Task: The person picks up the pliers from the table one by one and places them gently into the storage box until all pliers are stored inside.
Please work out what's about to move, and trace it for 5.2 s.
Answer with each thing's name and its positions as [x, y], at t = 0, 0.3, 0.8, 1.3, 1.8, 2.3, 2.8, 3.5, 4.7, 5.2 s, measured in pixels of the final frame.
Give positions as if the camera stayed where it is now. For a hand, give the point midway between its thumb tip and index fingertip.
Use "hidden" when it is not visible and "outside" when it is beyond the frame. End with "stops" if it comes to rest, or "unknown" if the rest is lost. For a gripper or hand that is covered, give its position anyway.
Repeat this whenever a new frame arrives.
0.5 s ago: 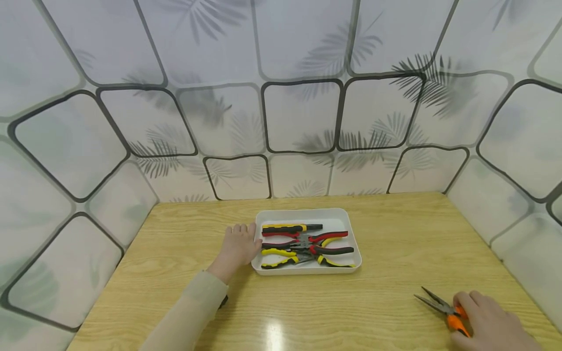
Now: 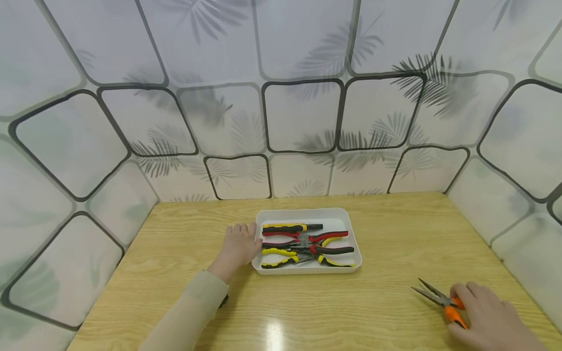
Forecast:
orange-handled needle-nose pliers: [451, 306] [449, 302] [446, 294] [441, 288] [435, 282] [430, 277] [423, 274] [412, 267] [400, 255] [393, 251]
right hand: [445, 309] [443, 305] [438, 297] [434, 293] [429, 287] [424, 282] [417, 279] [407, 273] [397, 259] [390, 255]

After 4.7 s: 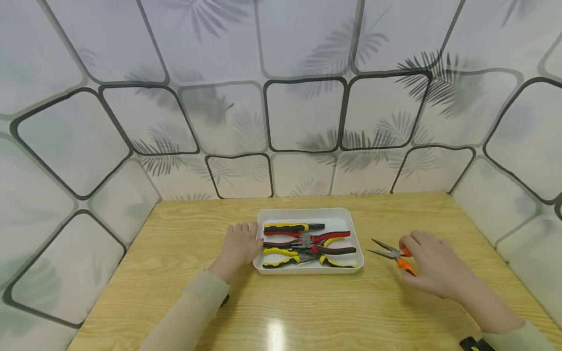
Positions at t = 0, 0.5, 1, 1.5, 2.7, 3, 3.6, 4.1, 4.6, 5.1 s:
orange-handled needle-nose pliers: [403, 256] [396, 252] [388, 249] [379, 245] [358, 239] [354, 238] [347, 236] [340, 235] [335, 235] [330, 233]
right hand: [400, 260] [392, 257] [385, 254] [378, 250] [357, 243] [352, 243] [347, 241] [339, 239] [333, 241] [329, 237]

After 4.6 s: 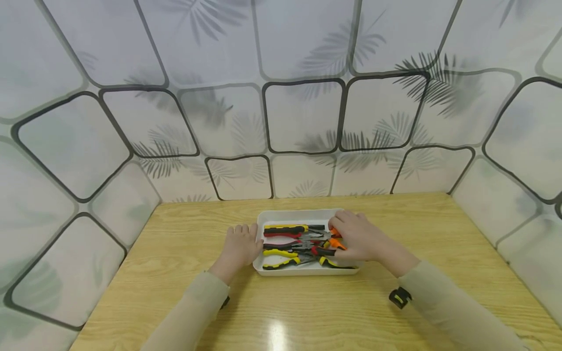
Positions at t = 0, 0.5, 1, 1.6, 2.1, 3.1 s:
orange-handled needle-nose pliers: [335, 236] [330, 233] [326, 232] [322, 231] [319, 231] [317, 231]
right hand: [333, 242] [329, 238] [326, 237] [322, 235] [319, 235] [316, 233]

